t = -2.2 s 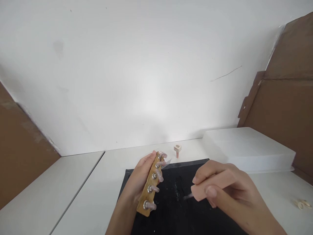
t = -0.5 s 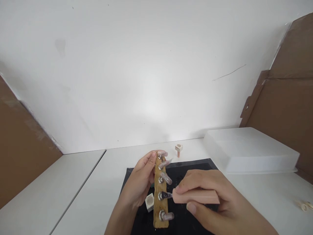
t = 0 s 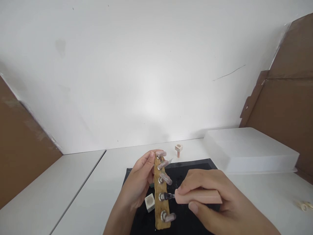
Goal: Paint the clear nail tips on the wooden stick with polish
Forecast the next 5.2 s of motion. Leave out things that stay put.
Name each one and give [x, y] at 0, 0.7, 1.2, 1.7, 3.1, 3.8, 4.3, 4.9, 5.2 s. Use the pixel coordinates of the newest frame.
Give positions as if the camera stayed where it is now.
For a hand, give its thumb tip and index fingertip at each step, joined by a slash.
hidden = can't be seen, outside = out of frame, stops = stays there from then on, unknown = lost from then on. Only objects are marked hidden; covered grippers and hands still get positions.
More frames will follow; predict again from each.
wooden stick with clear nail tips: [161, 190] [159, 190] [157, 191] [155, 191] [156, 185] [153, 187] [150, 180] [141, 169] [140, 171]
polish brush with long pink cap: [196, 196] [198, 196] [199, 196] [200, 195] [201, 199] [202, 198] [208, 193] [213, 190] [213, 188]
left hand: [159, 150]/[164, 154] [156, 150]/[161, 153] [154, 150]/[160, 154] [152, 150]/[158, 154] [147, 148]/[153, 150] [146, 149]/[152, 151] [136, 148]/[142, 148] [121, 157]/[122, 149] [120, 162]/[117, 152]
right hand: [194, 200]/[175, 205] [195, 200]/[177, 206] [196, 199]/[180, 203] [199, 199]/[182, 202] [199, 204]/[181, 208] [198, 201]/[185, 210] [190, 189]/[188, 197] [200, 184]/[191, 183] [204, 185]/[191, 184]

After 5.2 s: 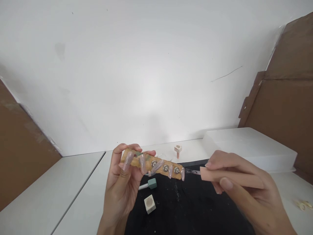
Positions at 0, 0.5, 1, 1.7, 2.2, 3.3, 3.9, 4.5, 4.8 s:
right hand: [219, 175]/[205, 176] [210, 179]/[206, 184] [216, 178]/[206, 182] [215, 178]/[207, 180] [210, 175]/[204, 174] [208, 178]/[202, 176] [208, 172]/[202, 174] [212, 172]/[203, 175] [208, 178]/[201, 178]

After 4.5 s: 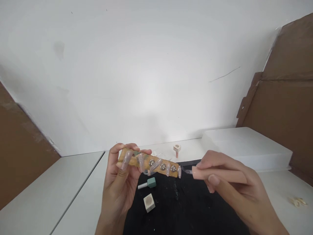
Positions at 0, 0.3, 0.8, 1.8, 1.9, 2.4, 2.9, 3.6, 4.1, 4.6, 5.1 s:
wooden stick with clear nail tips: [149, 163] [151, 163] [154, 163] [155, 165] [154, 164] [154, 165] [152, 161] [154, 162] [154, 161] [155, 166] [157, 176]
polish brush with long pink cap: [217, 175] [216, 176] [214, 173] [214, 173] [214, 173] [214, 173] [216, 178] [217, 177] [218, 177] [218, 176] [211, 176]
left hand: [127, 156]/[125, 147] [129, 155]/[128, 147] [132, 157]/[132, 148] [133, 158]/[132, 150] [133, 156]/[132, 149] [132, 158]/[132, 149] [131, 154]/[129, 145] [132, 147]/[135, 141] [130, 149]/[133, 142] [131, 151]/[135, 144] [135, 153]/[141, 146]
right hand: [205, 171]/[197, 173] [201, 176]/[195, 176] [199, 173]/[192, 170] [199, 171]/[192, 168] [199, 172]/[192, 169] [200, 172]/[193, 170] [199, 177]/[195, 176] [203, 179]/[198, 175] [204, 179]/[195, 174] [202, 176]/[197, 175] [210, 172]/[194, 186]

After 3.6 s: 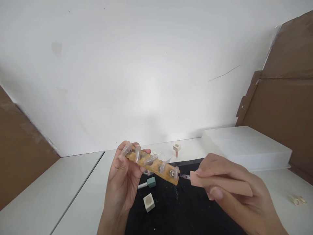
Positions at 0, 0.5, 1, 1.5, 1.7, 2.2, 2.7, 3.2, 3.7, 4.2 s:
wooden stick with clear nail tips: [152, 165] [151, 165] [152, 170] [154, 182] [155, 184] [154, 186] [153, 189] [156, 190] [163, 188] [164, 187]
polish brush with long pink cap: [219, 183] [219, 183] [219, 182] [211, 182] [211, 187] [211, 186] [195, 183] [194, 184] [197, 185] [197, 183]
left hand: [128, 150]/[131, 144] [126, 152]/[129, 144] [126, 154]/[131, 147] [130, 156]/[138, 148] [130, 155]/[140, 149] [132, 156]/[141, 149] [135, 156]/[141, 150] [137, 156]/[144, 148] [144, 157]/[149, 149] [145, 157]/[149, 150]
right hand: [203, 185]/[198, 181] [204, 185]/[195, 180] [202, 181]/[197, 180] [211, 178]/[193, 192] [214, 178]/[198, 209] [207, 177]/[195, 207] [188, 169]/[192, 189] [187, 170]/[188, 186] [192, 169]/[191, 184] [190, 168]/[191, 183]

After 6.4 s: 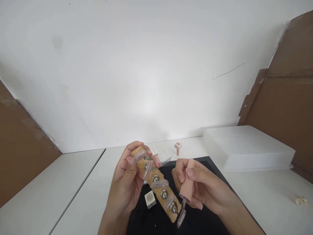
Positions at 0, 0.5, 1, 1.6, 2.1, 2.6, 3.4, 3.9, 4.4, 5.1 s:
wooden stick with clear nail tips: [156, 182] [157, 181] [157, 182] [155, 182] [149, 183] [147, 179] [147, 180] [146, 182] [143, 183] [144, 184]
polish brush with long pink cap: [187, 184] [186, 187] [186, 180] [198, 189] [200, 196] [200, 202] [197, 197] [198, 190] [202, 188] [200, 185]
left hand: [137, 152]/[144, 146] [141, 151]/[145, 146] [140, 151]/[145, 146] [137, 150]/[144, 145] [129, 150]/[139, 145] [129, 147]/[138, 142] [127, 148]/[138, 144] [125, 150]/[136, 147] stops
right hand: [183, 168]/[182, 183] [182, 168]/[180, 184] [183, 166]/[181, 180] [200, 179]/[190, 189] [200, 198]/[190, 200] [201, 218]/[187, 210] [198, 208]/[187, 205] [195, 191]/[187, 196] [202, 189]/[191, 192] [197, 183]/[189, 189]

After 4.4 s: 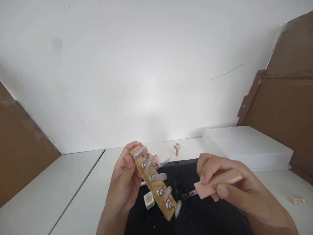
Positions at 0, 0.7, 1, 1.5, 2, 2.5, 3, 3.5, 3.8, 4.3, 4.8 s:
wooden stick with clear nail tips: [153, 181] [153, 182] [155, 177] [153, 181] [154, 176] [151, 178] [150, 181] [152, 180] [153, 157] [157, 156] [155, 160]
polish brush with long pink cap: [215, 184] [212, 181] [212, 189] [211, 183] [209, 189] [211, 186] [210, 182] [209, 175] [191, 150] [188, 152] [188, 152]
left hand: [133, 150]/[141, 146] [134, 149]/[142, 146] [135, 146]/[143, 143] [133, 149]/[140, 146] [134, 145]/[142, 142] [131, 146]/[139, 143] [129, 148]/[138, 144] [131, 147]/[138, 144] [132, 144]/[135, 143] [132, 146]/[140, 135] [160, 155]/[164, 151]
right hand: [215, 186]/[204, 189] [209, 180]/[200, 186] [211, 195]/[202, 196] [207, 180]/[200, 187] [206, 191]/[197, 196] [213, 189]/[199, 193] [208, 181]/[198, 187] [204, 170]/[196, 176] [184, 156]/[176, 145] [172, 166]/[177, 151] [171, 167]/[179, 151]

